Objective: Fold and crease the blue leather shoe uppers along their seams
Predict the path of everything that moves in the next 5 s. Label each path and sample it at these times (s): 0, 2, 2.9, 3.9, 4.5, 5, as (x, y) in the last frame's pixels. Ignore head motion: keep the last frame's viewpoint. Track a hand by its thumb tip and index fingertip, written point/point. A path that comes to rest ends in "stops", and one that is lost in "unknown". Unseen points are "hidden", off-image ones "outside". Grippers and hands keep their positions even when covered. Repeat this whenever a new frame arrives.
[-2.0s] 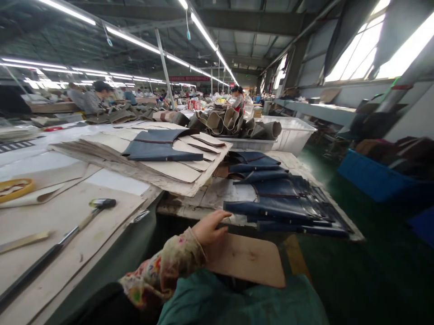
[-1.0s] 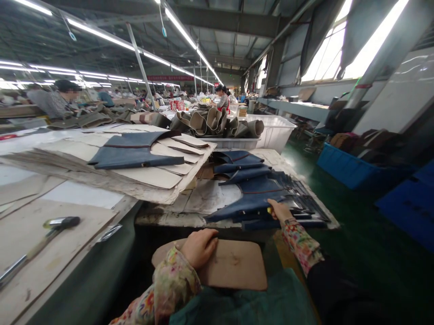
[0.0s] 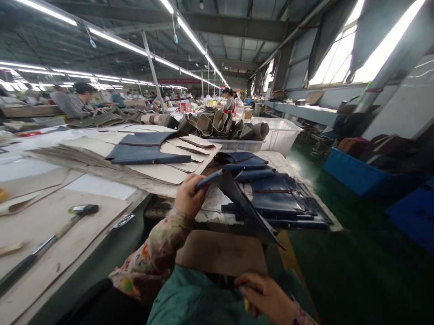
blue leather shoe upper with brown strips: (239, 199) (226, 272) (216, 255) (217, 251) (219, 252) (216, 249)
wooden creasing tool with grey tip: (11, 248) hidden (285, 274) (276, 256) (284, 264) (263, 261)
left hand: (208, 183)/(210, 185) (28, 243)/(24, 233) (259, 317)/(277, 308) (247, 262)/(255, 254) (269, 274)/(267, 257) (254, 270)/(255, 254)
right hand: (238, 285)/(232, 286) (272, 286)/(260, 273) (272, 263)/(265, 263) (265, 252)/(262, 250) (284, 269)/(280, 252) (271, 274)/(263, 258)

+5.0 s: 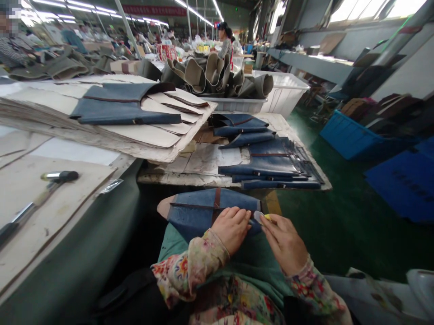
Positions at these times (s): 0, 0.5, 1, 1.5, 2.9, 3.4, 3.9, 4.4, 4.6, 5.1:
blue leather shoe upper with brown strips: (213, 211) (213, 207) (211, 215) (210, 217) (210, 218) (211, 219) (206, 228) (208, 227) (209, 227) (212, 226)
mallet with black grip: (27, 211) (27, 211) (27, 211) (27, 211) (27, 211) (27, 211) (20, 214) (118, 238) (120, 237) (144, 234)
wooden creasing tool with grey tip: (260, 219) (229, 214) (222, 214) (220, 216) (185, 209) (183, 211) (225, 216) (231, 221) (232, 221) (236, 224)
left hand: (250, 227)/(252, 214) (221, 221)/(226, 211) (205, 230)/(213, 215) (209, 218)/(213, 216) (175, 221)/(182, 209) (165, 224)/(168, 211) (10, 228)/(9, 229) (100, 258)/(107, 265) (112, 260)/(120, 266) (136, 248)/(134, 260)
right hand: (267, 230)/(260, 217) (233, 223)/(227, 212) (227, 222)/(221, 212) (223, 219)/(217, 214) (188, 215)/(183, 213) (187, 217)/(181, 215) (231, 232)/(224, 220) (238, 235)/(232, 224) (238, 234)/(231, 223) (242, 237)/(236, 226)

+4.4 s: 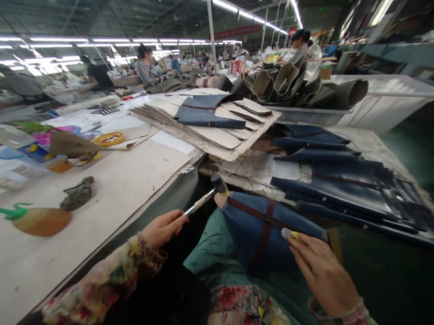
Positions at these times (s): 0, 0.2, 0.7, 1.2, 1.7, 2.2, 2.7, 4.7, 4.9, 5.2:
mallet with black grip: (195, 208) (195, 207) (208, 212) (235, 218) (245, 233) (255, 226) (271, 230) hidden (131, 178) (131, 178)
wooden creasing tool with grey tip: (288, 235) (288, 235) (293, 240) (298, 242) (301, 244) (316, 238) (322, 250) (297, 248) (303, 243) (336, 257)
left hand: (188, 216)/(186, 224) (192, 221)/(191, 228) (204, 221)/(199, 228) (231, 229)/(229, 236) (237, 240)/(230, 247) (250, 235)/(244, 241) (262, 239)/(252, 245) unknown
right hand: (295, 253)/(288, 238) (294, 252)/(287, 237) (300, 258)/(292, 242) (306, 261)/(297, 245) (308, 261)/(299, 245) (322, 254)/(315, 237) (328, 269)/(322, 250) (308, 255)/(299, 238) (309, 250)/(302, 235) (330, 263)/(331, 249)

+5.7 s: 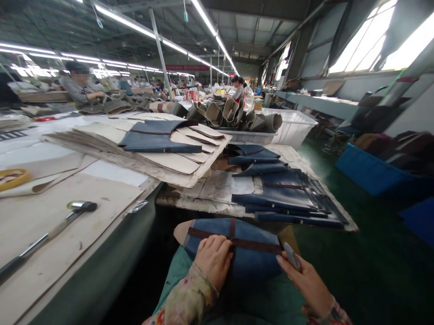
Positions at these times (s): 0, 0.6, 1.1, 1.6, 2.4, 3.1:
blue leather shoe upper with brown strips: (234, 248) (215, 251) (139, 153) (285, 187) (252, 157) (252, 157)
blue leather shoe upper with brown strips: (279, 196) (279, 196) hidden hidden (274, 195) (256, 199)
wooden creasing tool with grey tip: (292, 257) (237, 242) (316, 50) (379, 71) (285, 176) (264, 199)
left hand: (228, 253)/(233, 247) (167, 241)/(173, 237) (128, 226)/(138, 202) (223, 234)/(228, 225) (224, 232)/(227, 222) (224, 230)/(228, 219)
right hand: (278, 259)/(275, 256) (226, 243)/(231, 251) (272, 54)/(244, 82) (329, 87)/(322, 99) (276, 202)/(278, 200) (271, 199)/(265, 198)

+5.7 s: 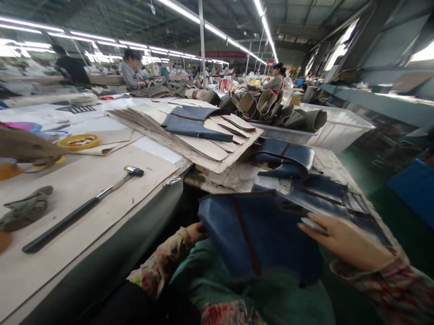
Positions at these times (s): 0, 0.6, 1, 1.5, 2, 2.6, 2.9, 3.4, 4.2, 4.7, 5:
blue leather shoe upper with brown strips: (256, 237) (258, 237) (259, 250) (260, 254) (260, 232) (256, 233) (259, 232) (256, 233) (256, 231) (254, 235) (253, 236)
wooden creasing tool with grey tip: (313, 225) (286, 200) (296, 232) (311, 248) (334, 285) (325, 285) (317, 297) (340, 286) (281, 244) (262, 236) (263, 238)
left hand: (210, 237)/(211, 228) (238, 201)/(238, 190) (244, 215)/(249, 203) (261, 222)/(266, 211) (272, 249)/(286, 240) (275, 251)/(289, 244) (278, 253)/(285, 246) (310, 272)/(309, 255) (273, 248)/(278, 238) (246, 243)/(252, 231) (245, 244)/(251, 232)
right hand: (300, 228)/(308, 232) (281, 199)/(278, 194) (293, 233)/(292, 233) (306, 248)/(307, 254) (317, 275)/(312, 262) (313, 276)/(308, 267) (309, 292)/(305, 273) (336, 289)/(336, 262) (285, 255)/(280, 241) (265, 245)/(259, 232) (266, 245)/(260, 234)

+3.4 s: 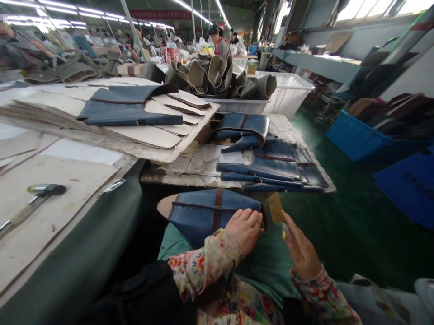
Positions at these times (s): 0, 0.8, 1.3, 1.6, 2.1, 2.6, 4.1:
wooden creasing tool with grey tip: (286, 232) (238, 216) (220, 214) (220, 216) (219, 215) (219, 215) (220, 206)
left hand: (263, 230)/(263, 215) (231, 222)/(234, 211) (204, 228)/(209, 214) (204, 229)/(209, 214) (200, 223)/(205, 211) (200, 214)/(204, 213) (200, 221)/(208, 213)
right hand: (284, 235)/(283, 214) (242, 225)/(237, 213) (224, 222)/(218, 212) (223, 222)/(219, 213) (222, 219)/(216, 212) (222, 218)/(217, 212) (225, 212)/(219, 205)

